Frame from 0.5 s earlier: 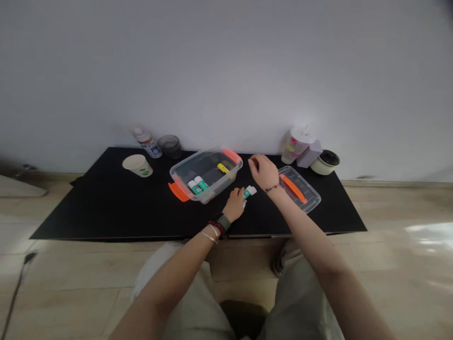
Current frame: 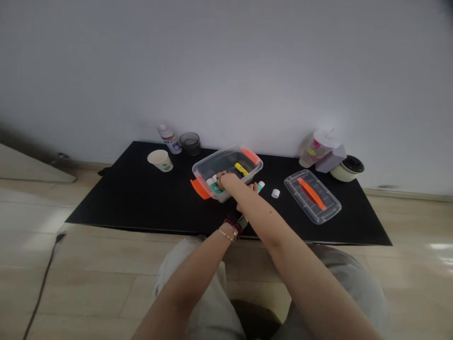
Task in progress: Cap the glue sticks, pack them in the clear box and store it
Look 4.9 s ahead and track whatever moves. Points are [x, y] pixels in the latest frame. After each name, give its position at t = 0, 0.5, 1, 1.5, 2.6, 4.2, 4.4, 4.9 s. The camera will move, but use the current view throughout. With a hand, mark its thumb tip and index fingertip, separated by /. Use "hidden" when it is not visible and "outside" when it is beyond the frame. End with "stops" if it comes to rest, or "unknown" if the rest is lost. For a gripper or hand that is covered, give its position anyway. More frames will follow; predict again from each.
green glue stick: [251, 179] [281, 174] [274, 223] [278, 251] [276, 197] [272, 199] [275, 199] [281, 198]
green glue stick: [214, 187] [214, 187] [214, 187] [214, 187] [214, 187] [235, 152] [274, 191] [273, 214]
white glue stick cap: [252, 169] [287, 157] [283, 210] [370, 180] [281, 182] [265, 151] stops
white glue stick cap: [210, 182] [210, 182] [210, 182] [210, 182] [210, 182] [231, 141] [281, 178] [285, 202]

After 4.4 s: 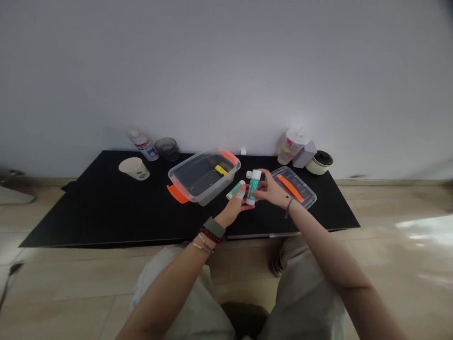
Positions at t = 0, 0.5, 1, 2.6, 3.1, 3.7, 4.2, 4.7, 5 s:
green glue stick: [254, 196] [258, 194] [264, 192] [271, 204] [266, 213] [269, 195] stops
green glue stick: [253, 189] [253, 210] [252, 237] [241, 199] stops
yellow glue stick: [222, 171] [222, 171] [222, 171] [222, 171] [231, 165] [244, 158] [252, 217] [241, 227] [227, 191]
white glue stick cap: [243, 151] [243, 151] [243, 151] [260, 168] [266, 171] stops
white glue stick cap: [256, 175] [260, 197] [294, 170] [264, 180] stops
yellow glue stick cap: [217, 168] [217, 168] [217, 168] [217, 168] [230, 158] [247, 145] [258, 209] [262, 196] [265, 190]
left hand: [245, 185]/[253, 189] [261, 205]/[257, 215] [259, 215]/[258, 236] [263, 216]/[268, 213] [265, 213]/[270, 201] [253, 194]/[254, 187] [257, 203]/[258, 214] [249, 211]/[247, 232] [232, 195]/[231, 200]
right hand: [251, 188]/[255, 175] [256, 189]/[264, 199] [283, 169]/[281, 179] [260, 164]/[258, 164] unknown

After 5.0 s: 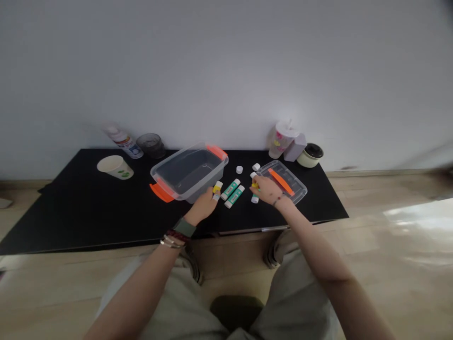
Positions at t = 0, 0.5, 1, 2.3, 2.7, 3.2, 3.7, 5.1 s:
green glue stick: [234, 196] [234, 196] [242, 192] [247, 192] stops
yellow glue stick cap: [255, 186] [240, 175] [236, 175] stops
left hand: [221, 192]/[221, 197] [223, 192]/[220, 190] [228, 196]/[231, 190] [212, 231]/[199, 250] [205, 174]/[214, 197] [202, 178]/[212, 200] [206, 175]/[213, 199] [239, 189]/[239, 195]
right hand: [254, 186]/[254, 184] [245, 177]/[243, 173] [229, 207]/[232, 199] [296, 257]/[295, 272] [279, 172]/[271, 196] [276, 176]/[269, 198] [274, 176]/[268, 198] [246, 181]/[247, 183]

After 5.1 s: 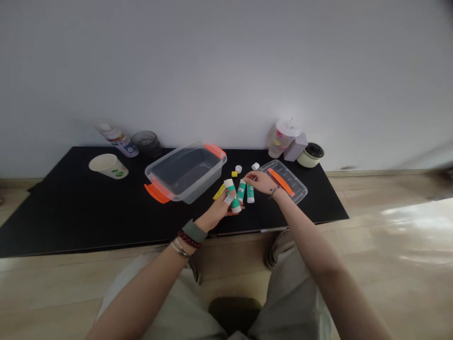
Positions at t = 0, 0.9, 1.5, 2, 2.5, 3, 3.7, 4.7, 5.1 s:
green glue stick: [232, 195] [232, 199] [230, 211] [238, 214] [236, 224] [240, 213] [234, 221] [192, 175] [188, 178]
white glue stick cap: [248, 178] [241, 180] [242, 202] [246, 206] hidden hidden hidden [200, 176] [192, 178]
left hand: [238, 189]/[238, 195] [241, 193]/[236, 200] [241, 207]/[237, 212] [250, 217]/[248, 215] [250, 223]/[250, 229] [250, 218]/[244, 219] [249, 220]/[245, 224] [187, 177]/[191, 174] [200, 190]/[193, 188]
right hand: [245, 180]/[246, 182] [240, 179]/[241, 178] [241, 207]/[241, 199] [245, 194]/[251, 206] [244, 210]/[248, 217] [241, 200]/[245, 208] [239, 204]/[243, 211] [253, 187]/[246, 192] [252, 188]/[246, 192]

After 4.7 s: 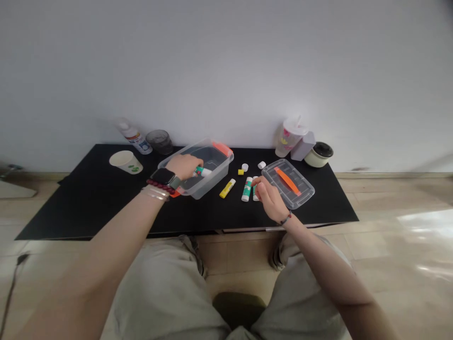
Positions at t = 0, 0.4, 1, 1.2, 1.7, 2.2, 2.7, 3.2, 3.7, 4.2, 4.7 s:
green glue stick: [200, 171] [196, 174] [189, 180] [186, 182] stops
green glue stick: [256, 190] [256, 190] [256, 190] [256, 190] [251, 173] [223, 189] [219, 187] [233, 196] [233, 210] [237, 204] [237, 213]
white glue stick cap: [262, 165] [262, 165] [262, 165] [262, 165] [262, 165] [261, 165] [257, 166] [246, 179] [249, 196] [248, 194] hidden
white glue stick cap: [207, 173] [200, 174] [187, 177] [182, 178] stops
left hand: [195, 173]/[199, 171] [207, 186]/[201, 184] [213, 174]/[222, 172] [230, 202]/[238, 202] [242, 199]/[244, 194] [235, 184]/[235, 189] [236, 186]/[235, 192] [247, 195]/[244, 197] [245, 198]/[249, 208] [249, 202]/[245, 206] [247, 205]/[250, 212]
right hand: [259, 184]/[251, 189] [258, 184]/[251, 189] [259, 179]/[262, 182] [257, 186]/[261, 183] [254, 175]/[261, 169] [263, 165]/[259, 163] [258, 167]/[257, 164] [249, 178]/[246, 179] [251, 187]/[250, 187] [246, 182]/[249, 195] [245, 194]/[250, 202]

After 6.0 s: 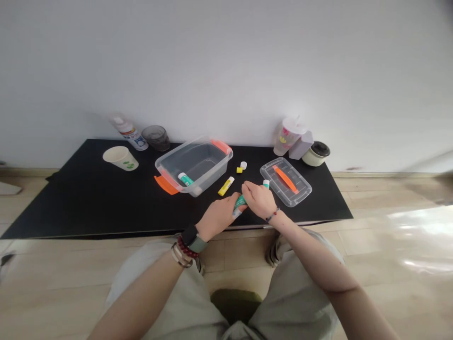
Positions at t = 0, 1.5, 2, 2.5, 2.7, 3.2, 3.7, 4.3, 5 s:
green glue stick: [240, 203] [193, 178] stops
green glue stick: [266, 186] [266, 186] [266, 186] [260, 191] [240, 195] [234, 197] [223, 193] [245, 201] [250, 206]
white glue stick cap: [243, 164] [243, 164] [243, 164] [243, 164] [243, 164] [247, 163] [251, 162] [251, 182] [255, 196]
left hand: [246, 206]/[240, 203] [198, 180]/[203, 177] [202, 161]/[208, 156] [236, 200]/[236, 195] [243, 192]/[241, 188] [241, 193]/[240, 189] [236, 190]/[236, 189] [248, 194]/[249, 191] [254, 202]/[247, 211]
right hand: [243, 186]/[247, 197] [252, 175]/[248, 184] [263, 172]/[266, 174] [255, 188]/[260, 178] [235, 186]/[241, 181] [251, 171]/[239, 160] [249, 161]/[248, 162] [253, 180]/[248, 175] [253, 186]/[257, 196]

